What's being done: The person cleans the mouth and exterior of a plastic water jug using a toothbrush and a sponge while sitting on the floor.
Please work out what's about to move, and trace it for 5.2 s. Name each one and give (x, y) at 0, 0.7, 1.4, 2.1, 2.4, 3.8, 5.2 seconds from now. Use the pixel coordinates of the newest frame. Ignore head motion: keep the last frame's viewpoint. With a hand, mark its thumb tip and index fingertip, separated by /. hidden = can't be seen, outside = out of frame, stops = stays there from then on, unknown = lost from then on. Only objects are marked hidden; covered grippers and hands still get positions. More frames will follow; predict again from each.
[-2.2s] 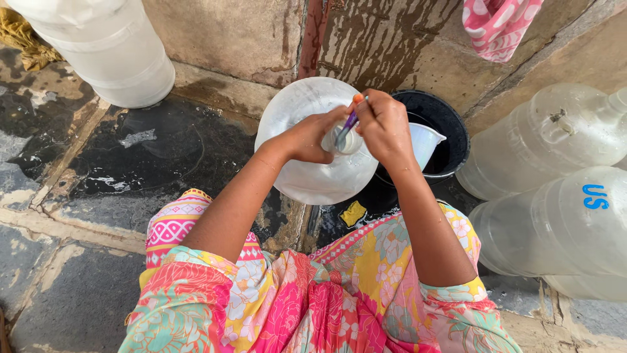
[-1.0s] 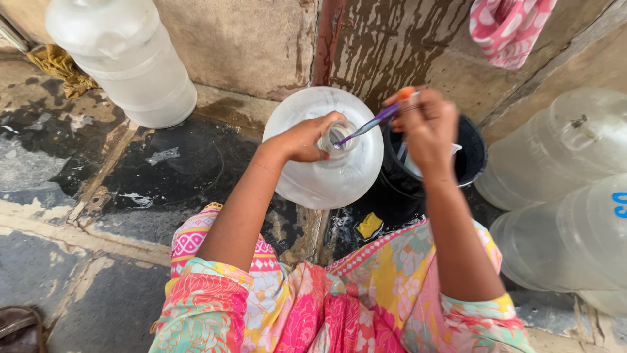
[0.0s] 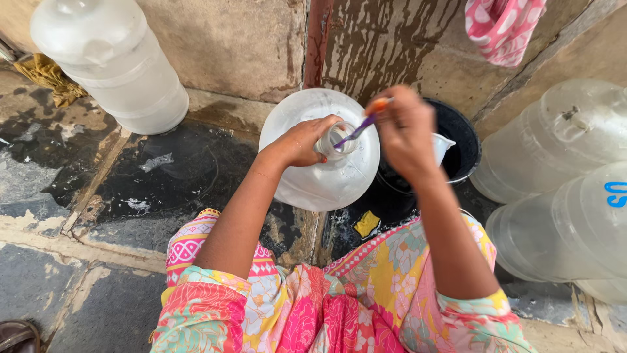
translucent plastic water jug: (319, 149) (321, 150) (321, 154) (323, 155) (323, 154) (318, 162) (316, 156)
purple toothbrush: (362, 127) (378, 128) (340, 139) (345, 143) (355, 145) (352, 142) (352, 132)
left hand: (323, 165)/(341, 124) (324, 165)/(343, 126) (325, 170)/(348, 120) (325, 172)/(348, 129) (327, 172)/(348, 137) (330, 183)/(350, 140) (339, 173)/(349, 131)
right hand: (378, 105)/(374, 110) (408, 100)/(402, 108) (347, 132)/(346, 129) (351, 132)/(350, 131) (365, 132)/(366, 132) (349, 120)/(353, 134) (368, 105)/(357, 121)

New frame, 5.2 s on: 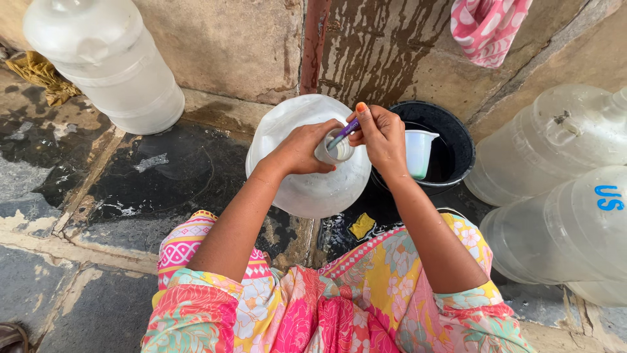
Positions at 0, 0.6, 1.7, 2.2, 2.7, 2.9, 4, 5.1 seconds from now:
translucent plastic water jug: (309, 156) (322, 155) (321, 156) (318, 157) (322, 159) (325, 163) (312, 156) (311, 155)
purple toothbrush: (345, 131) (347, 131) (343, 138) (340, 142) (344, 150) (344, 153) (337, 163) (333, 143)
left hand: (332, 173)/(342, 130) (350, 166)/(339, 126) (345, 170)/(341, 129) (337, 175)/(340, 126) (335, 176)/(346, 128) (329, 182)/(343, 142) (332, 175)/(337, 134) (333, 174)/(336, 125)
right hand: (360, 105)/(350, 120) (355, 103)/(349, 120) (351, 112)/(346, 127) (343, 122)/(345, 131) (347, 134)/(349, 136) (347, 141)/(347, 139) (345, 139)/(349, 143) (338, 134)/(348, 136)

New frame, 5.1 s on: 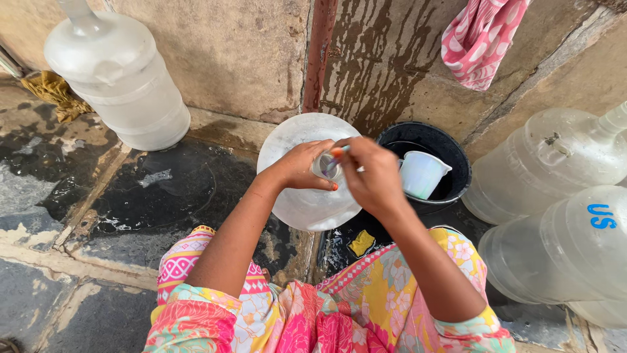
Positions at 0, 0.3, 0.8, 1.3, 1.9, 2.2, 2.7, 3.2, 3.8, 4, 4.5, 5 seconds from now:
purple toothbrush: (334, 161) (336, 161) (336, 165) (336, 162) (343, 160) (349, 158) (341, 151) (339, 150) (341, 148) (356, 146) (355, 154) (370, 164)
left hand: (333, 190)/(336, 144) (332, 190)/(339, 152) (332, 190)/(340, 146) (344, 188)/(335, 139) (335, 188)/(346, 139) (328, 185)/(340, 149) (330, 187)/(342, 147) (347, 178)/(341, 133) (348, 172)/(338, 140) (342, 175)/(335, 143) (344, 186)/(343, 151) (344, 188)/(342, 154)
right hand: (339, 152)/(348, 154) (343, 155)/(343, 151) (343, 158)/(340, 156) (340, 158)/(343, 153) (344, 151)/(345, 151) (360, 152)/(359, 148) (352, 139)/(351, 139) (342, 141)/(346, 144) (348, 136)/(345, 139) (373, 133)/(365, 133) (372, 142)/(367, 145) (385, 156)/(382, 156)

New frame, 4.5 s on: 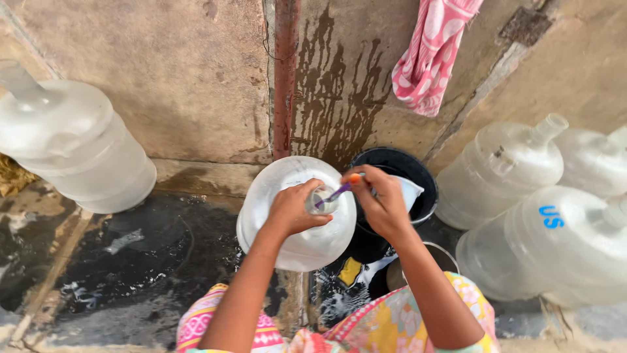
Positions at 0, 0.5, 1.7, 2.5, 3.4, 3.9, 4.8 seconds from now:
purple toothbrush: (338, 192) (354, 200) (343, 201) (335, 201) (331, 206) (358, 212) (339, 198)
right hand: (351, 179)/(347, 181) (366, 191)/(363, 191) (351, 190)/(350, 190) (339, 189)/(338, 190) (335, 192)/(332, 189) (384, 188)/(376, 188) (344, 187)/(342, 186)

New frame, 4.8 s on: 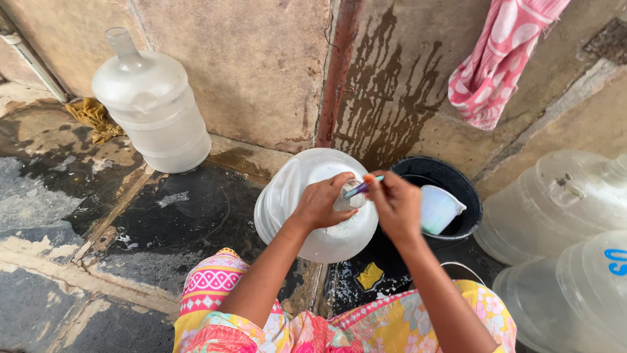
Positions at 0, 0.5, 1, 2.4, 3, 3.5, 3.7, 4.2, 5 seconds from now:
purple toothbrush: (361, 188) (358, 185) (360, 188) (357, 186) (377, 189) (381, 188) (364, 187) (401, 186) (361, 188)
right hand: (368, 178)/(366, 177) (369, 173)/(366, 173) (371, 178)/(368, 179) (365, 172)/(364, 174) (397, 178)/(391, 178) (405, 176)/(398, 177) (374, 172)/(372, 176) (427, 173)/(415, 174) (372, 177)/(369, 175)

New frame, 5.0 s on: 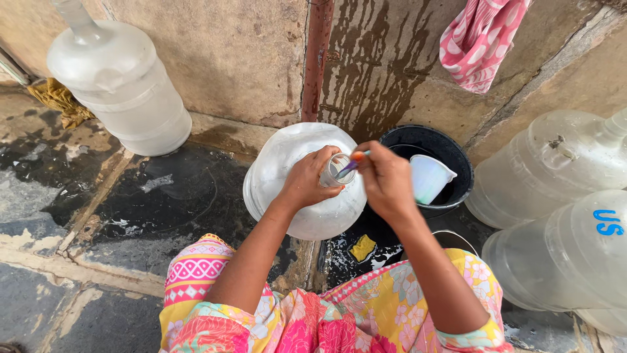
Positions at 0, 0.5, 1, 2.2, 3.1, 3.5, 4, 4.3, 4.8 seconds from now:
purple toothbrush: (351, 166) (352, 169) (361, 166) (353, 173) (358, 173) (370, 172) (369, 174) (357, 173) (362, 177)
left hand: (343, 187)/(339, 151) (342, 188)/(338, 152) (342, 188)/(338, 153) (340, 196)/(345, 157) (342, 188)/(336, 151) (343, 188)/(338, 152) (338, 199)/(345, 158) (334, 199)/(343, 161) (329, 201)/(343, 164)
right hand: (362, 153)/(359, 151) (364, 158)/(360, 154) (379, 155)/(374, 153) (363, 158)/(362, 159) (374, 167)/(370, 167) (386, 165)/(382, 166) (386, 162)/(384, 165) (374, 161)/(370, 162) (383, 169)/(381, 171)

